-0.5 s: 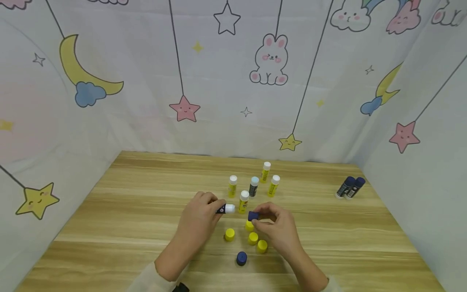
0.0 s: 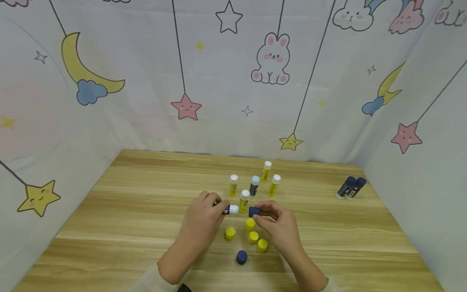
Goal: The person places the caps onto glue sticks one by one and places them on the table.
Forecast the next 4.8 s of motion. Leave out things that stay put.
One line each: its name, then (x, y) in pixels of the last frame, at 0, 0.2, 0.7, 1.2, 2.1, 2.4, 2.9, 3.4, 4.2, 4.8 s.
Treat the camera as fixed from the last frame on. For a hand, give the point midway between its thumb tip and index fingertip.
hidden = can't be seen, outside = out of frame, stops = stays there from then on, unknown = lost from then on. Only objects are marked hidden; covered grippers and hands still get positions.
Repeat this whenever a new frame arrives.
dark blue glue stick: (227, 210) (229, 210) (232, 211) (233, 213) (235, 214) (235, 214) (236, 210) (236, 209) stops
left hand: (224, 208) (227, 209) (229, 210) (231, 212) (232, 214) (231, 213) (232, 210) stops

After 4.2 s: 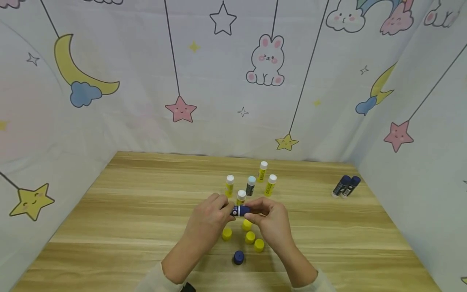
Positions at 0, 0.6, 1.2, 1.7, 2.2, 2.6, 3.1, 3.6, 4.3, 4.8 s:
dark blue glue stick: (235, 211) (236, 211) (238, 210) (238, 210) (243, 206) (263, 200) (298, 204) (323, 197) (330, 189) (331, 189)
dark blue cap: (244, 211) (245, 211) (247, 209) (247, 209) (259, 204) (280, 198) (310, 197) (333, 189) (336, 179) (336, 179)
left hand: (231, 211) (231, 210) (233, 210) (233, 210) (232, 206) (226, 204) (217, 202) (213, 197) (211, 196) (215, 197)
right hand: (241, 208) (242, 209) (243, 208) (242, 207) (255, 202) (275, 195) (301, 193) (320, 187) (326, 179) (328, 178)

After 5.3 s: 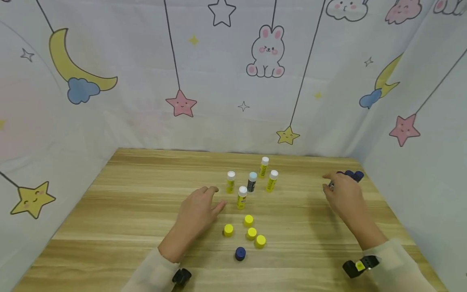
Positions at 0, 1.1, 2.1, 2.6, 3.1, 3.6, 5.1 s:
dark blue glue stick: (252, 182) (252, 182) (252, 182) (251, 183) (251, 185) (255, 185) (260, 194)
dark blue cap: (240, 254) (240, 254) (240, 254) (240, 255) (240, 254) (240, 254) (236, 240)
left hand: (218, 196) (234, 223) (242, 241) (243, 244) (241, 248) (239, 255) (235, 242)
right hand: (317, 181) (254, 191) (245, 180) (243, 183) (244, 186) (247, 188) (252, 196)

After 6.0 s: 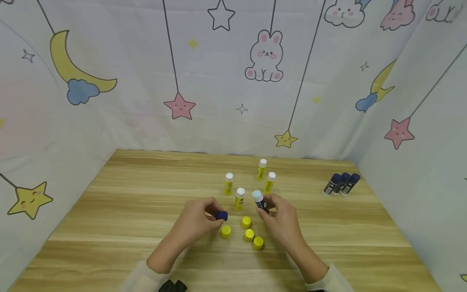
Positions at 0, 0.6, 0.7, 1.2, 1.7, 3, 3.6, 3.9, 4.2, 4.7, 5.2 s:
dark blue glue stick: (261, 203) (262, 208) (261, 209) (256, 212) (253, 214) (246, 218) stops
dark blue cap: (222, 216) (217, 210) (217, 210) (219, 212) (220, 212) (228, 216) (229, 218) (230, 218) (231, 218) (234, 216) (235, 216)
left hand: (220, 216) (215, 211) (215, 211) (216, 212) (218, 212) (225, 216) (226, 217) (228, 218) (229, 218) (230, 216) (232, 216)
right hand: (254, 203) (255, 207) (255, 209) (253, 211) (254, 213) (248, 217) (248, 219) (247, 219) (247, 218) (247, 216) (248, 214)

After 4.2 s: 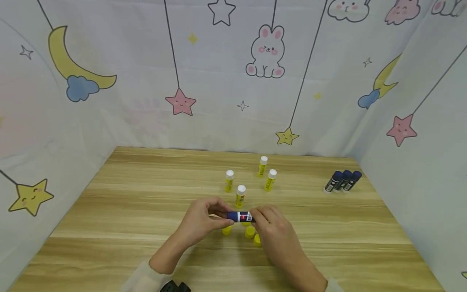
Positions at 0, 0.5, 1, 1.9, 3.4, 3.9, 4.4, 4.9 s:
dark blue glue stick: (246, 217) (246, 215) (246, 214) (249, 213) (250, 216) (250, 219) (259, 219) (271, 216)
dark blue cap: (232, 216) (234, 214) (235, 213) (238, 213) (240, 210) (243, 211) (253, 211) (267, 208)
left hand: (230, 215) (231, 214) (233, 214) (236, 215) (238, 208) (243, 211) (241, 210) (233, 207)
right hand: (247, 216) (248, 214) (249, 212) (252, 209) (245, 213) (240, 212) (247, 210) (260, 208)

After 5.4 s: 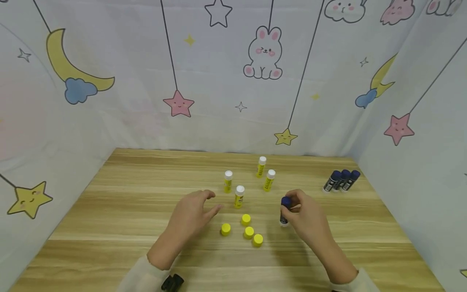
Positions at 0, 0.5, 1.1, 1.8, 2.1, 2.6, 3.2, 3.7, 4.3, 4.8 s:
dark blue glue stick: (285, 215) (299, 199) (318, 188) (318, 185) stops
dark blue cap: (286, 202) (308, 192) (323, 179) (323, 177) stops
right hand: (278, 201) (298, 189) (314, 177) (316, 175) (311, 176) (286, 194) (279, 200) (270, 208) (261, 216) (258, 218)

